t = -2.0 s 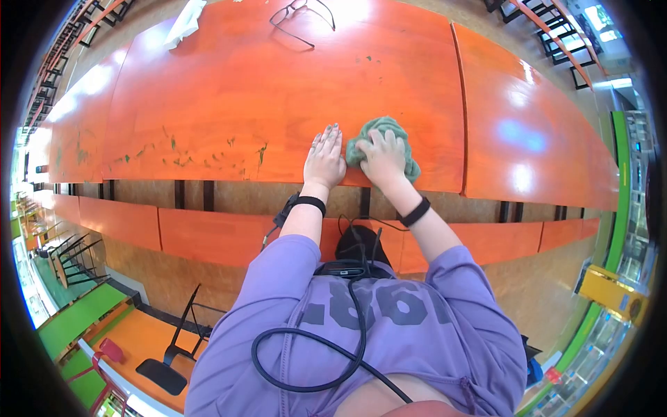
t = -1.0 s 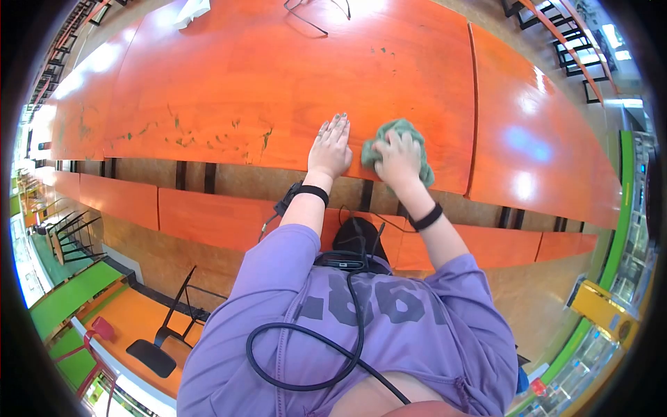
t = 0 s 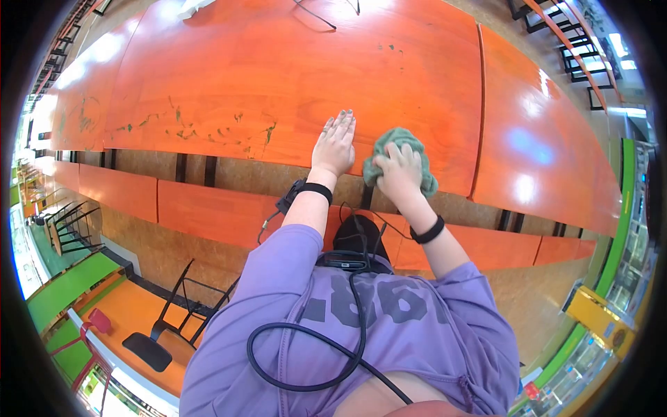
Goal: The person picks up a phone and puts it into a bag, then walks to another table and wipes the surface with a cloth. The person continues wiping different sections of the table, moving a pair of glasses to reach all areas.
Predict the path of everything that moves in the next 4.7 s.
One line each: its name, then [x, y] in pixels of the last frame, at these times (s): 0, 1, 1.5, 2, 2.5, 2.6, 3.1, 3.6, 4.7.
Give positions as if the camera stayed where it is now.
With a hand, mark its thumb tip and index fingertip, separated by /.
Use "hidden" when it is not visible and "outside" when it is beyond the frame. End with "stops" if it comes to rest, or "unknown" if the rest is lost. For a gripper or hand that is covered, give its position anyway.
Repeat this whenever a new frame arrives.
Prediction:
green cleaning cloth: [400, 161] [404, 168] [406, 167] [408, 167] [410, 160] [412, 145] [416, 148] [431, 149] [431, 131]
right hand: [383, 172]/[378, 167] [391, 171]/[387, 168] [391, 171]/[388, 168] [393, 173]/[388, 168] [392, 168]/[389, 160] [395, 148]/[393, 138] [399, 160]/[396, 145] [423, 164]/[426, 142] [419, 134]/[418, 119]

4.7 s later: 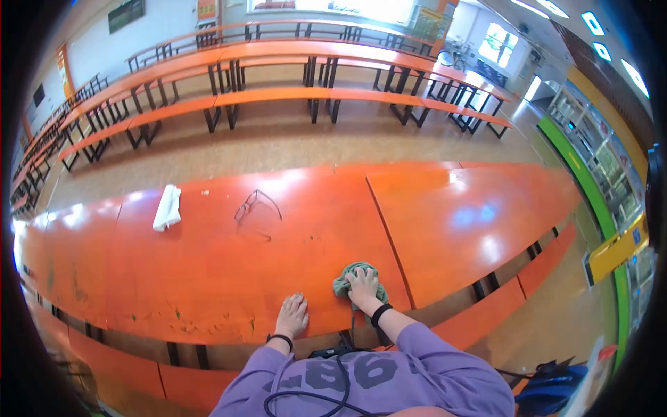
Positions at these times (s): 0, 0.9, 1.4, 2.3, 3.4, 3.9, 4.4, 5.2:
green cleaning cloth: [360, 284] [364, 316] [362, 287] [355, 299] [362, 320] stops
left hand: [307, 315]/[305, 300] [308, 316]/[305, 301] [305, 313]/[305, 302] [306, 312]/[305, 301] [305, 313]/[305, 302] [341, 300]/[343, 287] [387, 338]/[388, 322] [395, 329]/[403, 314]
right hand: [353, 290]/[348, 281] [357, 319]/[353, 314] [355, 286]/[353, 279] [348, 300]/[346, 294] [371, 303]/[372, 295] [356, 312]/[355, 305] [380, 243]/[381, 247] [333, 302]/[335, 302]

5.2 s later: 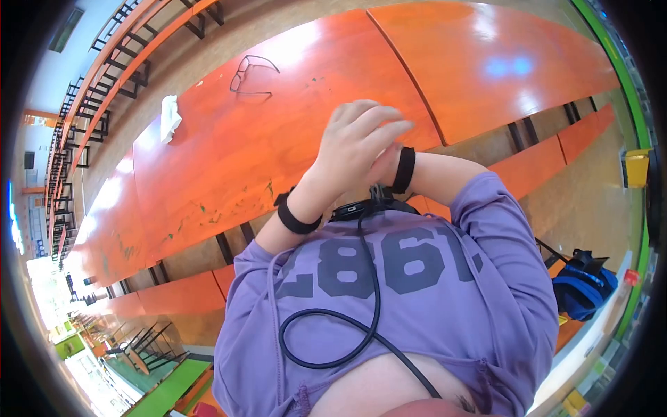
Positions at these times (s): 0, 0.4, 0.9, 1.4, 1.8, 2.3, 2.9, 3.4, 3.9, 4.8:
green cleaning cloth: [376, 154] [376, 154] [376, 154] [376, 154] [376, 154] [376, 154] [376, 154] [364, 151] [378, 110] [298, 101]
left hand: [394, 147]/[400, 124] [396, 165]/[395, 166] [392, 175]/[403, 173] [383, 171]/[379, 173] [387, 123]/[384, 121] [419, 168]/[426, 163] [335, 165]/[343, 151] [317, 166]/[306, 148] stops
right hand: [331, 133]/[334, 133] [332, 180]/[334, 179] [341, 202]/[340, 200] [352, 191]/[350, 188] [371, 177]/[364, 172] [361, 157]/[362, 151] [389, 118]/[389, 112] [374, 174]/[362, 145] [380, 118]/[380, 92] [308, 118]/[290, 100]

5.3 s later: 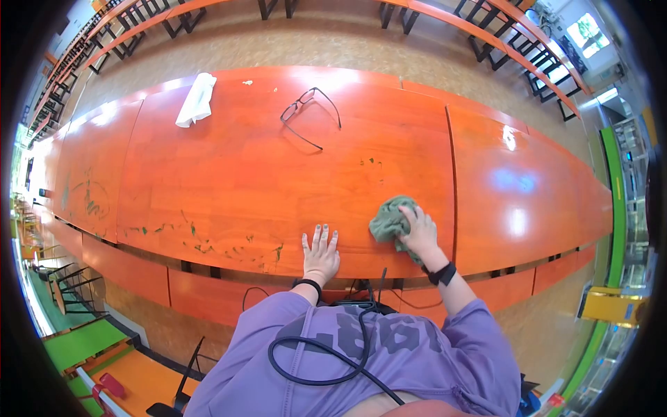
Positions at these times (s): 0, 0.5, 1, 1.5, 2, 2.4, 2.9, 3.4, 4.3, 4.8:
green cleaning cloth: [396, 222] [366, 162] [382, 150] [382, 158] [371, 199] [372, 188] [390, 215] [388, 242] [389, 268] [410, 212]
right hand: [402, 234]/[403, 207] [369, 179]/[366, 153] [384, 157]/[389, 131] [383, 175]/[384, 151] [372, 217]/[371, 197] [375, 200]/[377, 180] [399, 232]/[392, 216] [381, 250]/[387, 236] [391, 280]/[391, 268] [409, 210]/[419, 197]

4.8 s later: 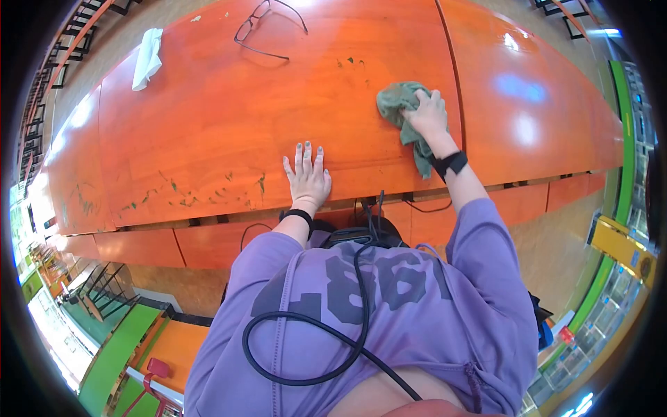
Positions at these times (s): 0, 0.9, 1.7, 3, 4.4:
green cleaning cloth: [407, 115] [377, 158] [385, 158] [431, 164] [439, 110]
right hand: [405, 113]/[416, 97] [439, 154]/[452, 139] [484, 159]/[494, 149] stops

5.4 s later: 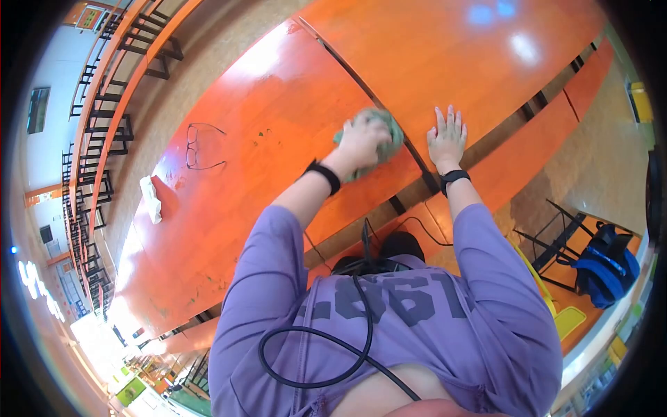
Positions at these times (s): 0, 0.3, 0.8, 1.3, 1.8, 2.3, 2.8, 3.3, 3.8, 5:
green cleaning cloth: [372, 140] [353, 189] [346, 122] [363, 182] [360, 148] [363, 151] [364, 162] [367, 185] [354, 123] [333, 103]
left hand: [369, 150]/[386, 142] [346, 206]/[365, 199] [349, 115]/[353, 98] [362, 191]/[378, 184] [359, 151]/[373, 138] [364, 151]/[376, 136] [368, 162]/[378, 148] [368, 194]/[383, 182] [357, 113]/[361, 97] [350, 99]/[350, 89]

